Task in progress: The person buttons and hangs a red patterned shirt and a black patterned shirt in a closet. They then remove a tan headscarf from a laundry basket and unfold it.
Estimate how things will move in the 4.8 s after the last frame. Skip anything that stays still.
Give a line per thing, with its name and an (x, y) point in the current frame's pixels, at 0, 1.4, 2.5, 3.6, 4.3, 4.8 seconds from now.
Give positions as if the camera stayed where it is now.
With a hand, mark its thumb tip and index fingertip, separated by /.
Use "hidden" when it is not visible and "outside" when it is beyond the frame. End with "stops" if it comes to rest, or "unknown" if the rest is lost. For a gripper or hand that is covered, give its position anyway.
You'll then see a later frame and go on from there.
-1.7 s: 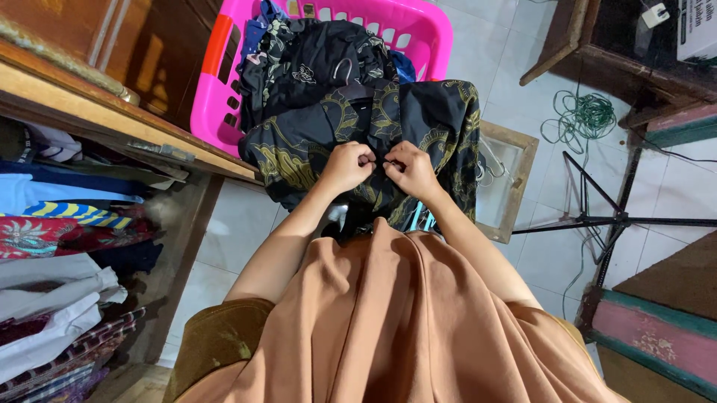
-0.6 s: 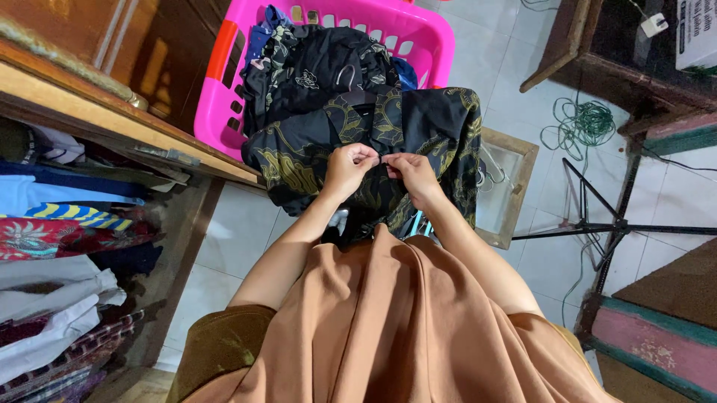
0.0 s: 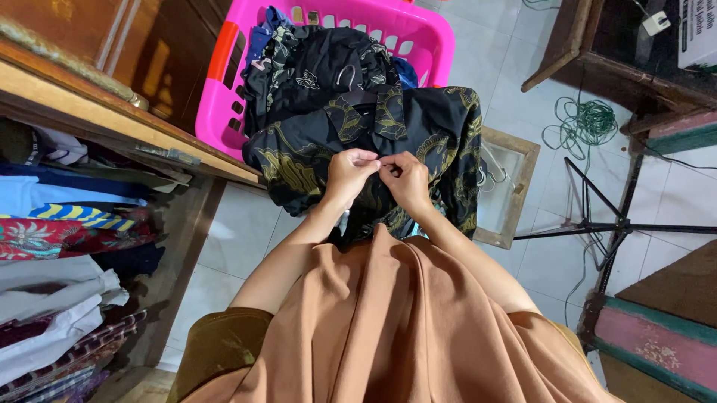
black shirt with gold pattern: (375, 148) (366, 164) (370, 171) stops
left hand: (379, 162)/(376, 155) (357, 132)/(367, 123) (369, 138)/(369, 132) (374, 150)/(370, 141) stops
right hand: (382, 167)/(382, 158) (384, 156)/(364, 149) (377, 153)/(378, 144) (379, 148)/(376, 139) stops

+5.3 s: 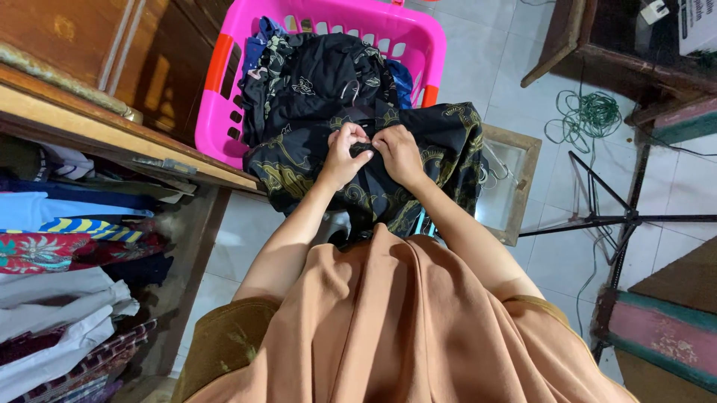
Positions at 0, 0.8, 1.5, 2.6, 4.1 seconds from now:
black shirt with gold pattern: (370, 170) (371, 170) (369, 184) (192, 400) outside
dark grey plastic hanger: (358, 113) (353, 111) (363, 107) outside outside
left hand: (371, 154)/(364, 135) (319, 116)/(310, 101) (299, 160)/(272, 143) outside outside
right hand: (374, 143)/(375, 141) (418, 114)/(429, 86) (436, 153)/(442, 128) (353, 262)/(355, 230) outside

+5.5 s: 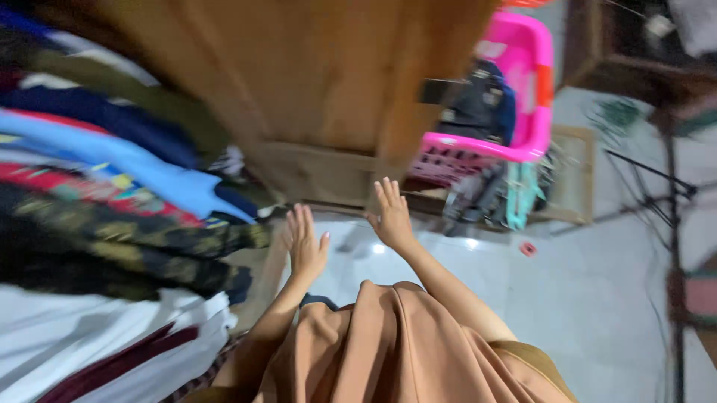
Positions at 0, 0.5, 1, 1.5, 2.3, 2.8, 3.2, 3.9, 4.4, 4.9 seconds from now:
black shirt with white motifs: (473, 103) (473, 103) (473, 103) (510, 101) (534, 163) (517, 159) (514, 158) (568, 211) (532, 211) (615, 198)
left hand: (326, 231)/(300, 206) (461, 194)/(458, 156) (455, 185)/(445, 155) (435, 162)/(415, 127) (450, 151)/(469, 148) (461, 178)/(451, 148) (476, 192)/(484, 173) (482, 208)/(493, 199) (369, 195)/(378, 170) (514, 226)/(524, 161)
right hand: (365, 216)/(377, 182) (500, 194)/(527, 168) (476, 170)/(470, 154) (603, 51)/(603, 40) (559, 121)/(544, 86) (599, 96)/(601, 90) (537, 142)/(535, 91) (607, 236)/(594, 225) (607, 160)/(620, 121) (640, 127)/(631, 130)

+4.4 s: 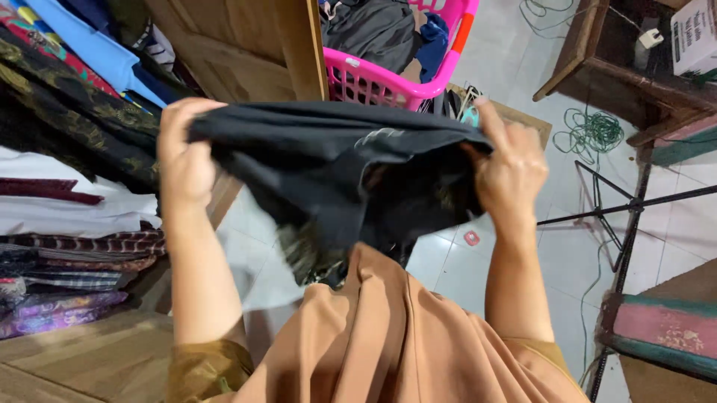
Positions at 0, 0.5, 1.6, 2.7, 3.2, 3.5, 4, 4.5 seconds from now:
black shirt with white motifs: (342, 174) (406, 171) (342, 169) (374, 141) (381, 147) (380, 140) (372, 137) (362, 137)
left hand: (207, 133)/(213, 105) (354, 194)/(364, 125) (263, 64)/(277, 56) (336, 118)/(314, 79) (339, 120)/(320, 81) (337, 116)/(318, 77) (327, 116)/(307, 81) (322, 112)/(310, 81)
right hand: (465, 145)/(479, 104) (489, 112)/(484, 116) (424, 214)/(412, 203) (462, 145)/(468, 113) (431, 150)/(433, 136) (434, 181)/(432, 181) (432, 197)/(431, 197) (437, 194)/(440, 198)

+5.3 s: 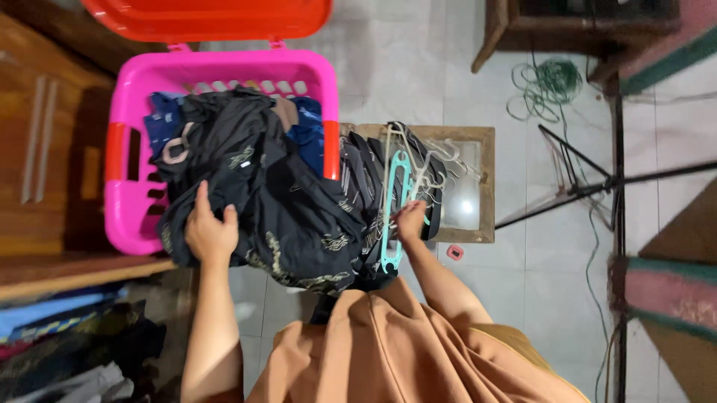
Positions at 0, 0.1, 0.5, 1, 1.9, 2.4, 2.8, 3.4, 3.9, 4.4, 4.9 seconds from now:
black shirt with white motifs: (286, 218) (291, 215) (285, 242) (261, 270) (253, 336) (252, 294) (264, 329) (244, 357) (252, 344) (248, 358) (222, 365)
white wire hanger: (417, 185) (436, 176) (406, 150) (325, 217) (274, 268) (197, 254) (219, 294) (224, 310) (276, 300) (246, 313) (232, 279)
left hand: (230, 206)/(201, 181) (230, 201)/(196, 176) (243, 194)/(208, 180) (179, 245)/(168, 220) (224, 287)/(213, 283) (145, 318)/(150, 307) (148, 338)/(139, 330) (164, 337)/(151, 332) (157, 355)/(133, 325) outside/(69, 375) (62, 381)/(32, 382)
right hand: (409, 199)/(409, 202) (431, 198)/(430, 201) (446, 203)/(443, 202) (418, 224)/(417, 219) (357, 256)/(349, 249) (336, 266)/(331, 235) (394, 239)/(388, 226) (370, 354)/(369, 310) (421, 305)/(418, 299) (380, 314)/(373, 306) (394, 276)/(393, 265)

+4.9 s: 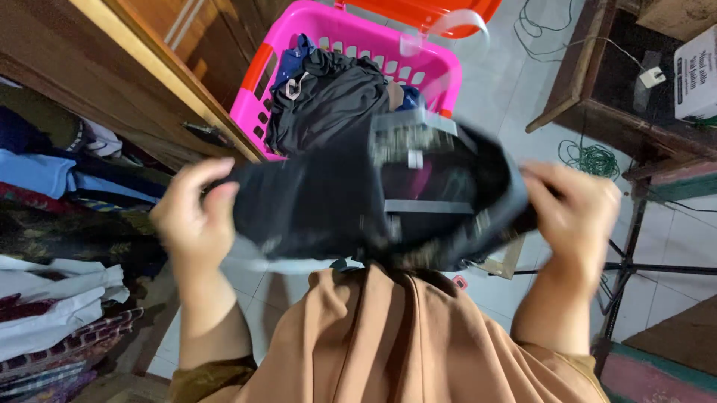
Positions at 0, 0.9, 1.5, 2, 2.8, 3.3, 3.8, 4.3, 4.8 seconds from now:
black shirt with white motifs: (370, 207) (384, 177) (385, 182) (393, 185) (394, 187) (393, 185) (392, 186) (393, 187) (386, 195)
white wire hanger: (417, 129) (391, 82) (396, 110) stops
left hand: (233, 177)/(220, 163) (372, 166)/(373, 154) (366, 162)/(366, 155) (399, 173)/(392, 167) (391, 167)/(394, 167) (395, 162)/(394, 163) (394, 170)/(390, 160) (382, 143)/(391, 135) (381, 142)/(378, 147)
right hand: (529, 177)/(530, 169) (450, 115)/(450, 107) (402, 186)/(412, 178) (421, 171)/(422, 171) (406, 164)/(404, 165) (394, 169)/(400, 168) (396, 171)/(396, 170) (410, 142)/(404, 134) (388, 157)/(389, 148)

